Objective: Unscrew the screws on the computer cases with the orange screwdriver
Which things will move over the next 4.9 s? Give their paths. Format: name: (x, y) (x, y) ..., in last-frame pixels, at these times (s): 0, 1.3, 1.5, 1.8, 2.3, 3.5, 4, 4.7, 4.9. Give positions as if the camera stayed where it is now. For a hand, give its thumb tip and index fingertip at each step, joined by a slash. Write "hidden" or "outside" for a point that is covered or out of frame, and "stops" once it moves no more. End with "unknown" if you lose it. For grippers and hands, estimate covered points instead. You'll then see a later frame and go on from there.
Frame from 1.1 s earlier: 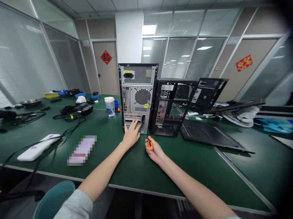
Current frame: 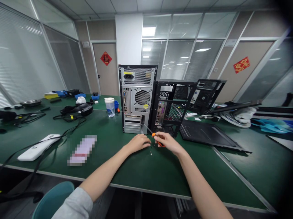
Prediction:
orange and black screwdriver: (155, 136) (158, 131) (158, 131) (158, 131) (157, 132) (166, 125) (159, 117) stops
left hand: (150, 145)/(151, 144) (143, 127)/(142, 128) (141, 124)/(140, 125) (140, 124)/(139, 125) (141, 125)/(139, 126) (135, 121)/(136, 122) (140, 129)/(143, 124) (155, 94)/(162, 84) (157, 86)/(166, 81)
right hand: (153, 137)/(154, 139) (158, 133)/(155, 130) (158, 133)/(156, 129) (158, 133)/(155, 129) (157, 134)/(155, 130) (164, 123)/(164, 124) (158, 111)/(159, 115) stops

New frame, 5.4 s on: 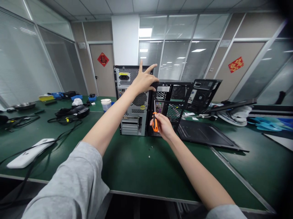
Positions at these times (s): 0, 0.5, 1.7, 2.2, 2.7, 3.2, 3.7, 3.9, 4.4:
orange and black screwdriver: (155, 120) (153, 119) (154, 112) (155, 108) (155, 106) (158, 107) (158, 106) stops
right hand: (154, 114)/(154, 117) (153, 112)/(153, 116) (154, 104)/(151, 109) (155, 102)/(152, 104) (152, 101)/(152, 102) (157, 101)/(159, 103) (156, 100)/(161, 101) (156, 99)/(160, 100) (155, 100)/(157, 99)

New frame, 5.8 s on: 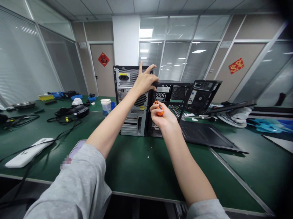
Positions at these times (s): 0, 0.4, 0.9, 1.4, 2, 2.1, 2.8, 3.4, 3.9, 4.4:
orange and black screwdriver: (159, 109) (158, 106) (158, 104) (152, 109) (155, 110) stops
right hand: (156, 102)/(160, 103) (155, 100)/(158, 101) (155, 100)/(156, 97) (152, 106)/(150, 102) (153, 104)/(156, 105) (153, 103)/(156, 105) (154, 102)/(156, 104) stops

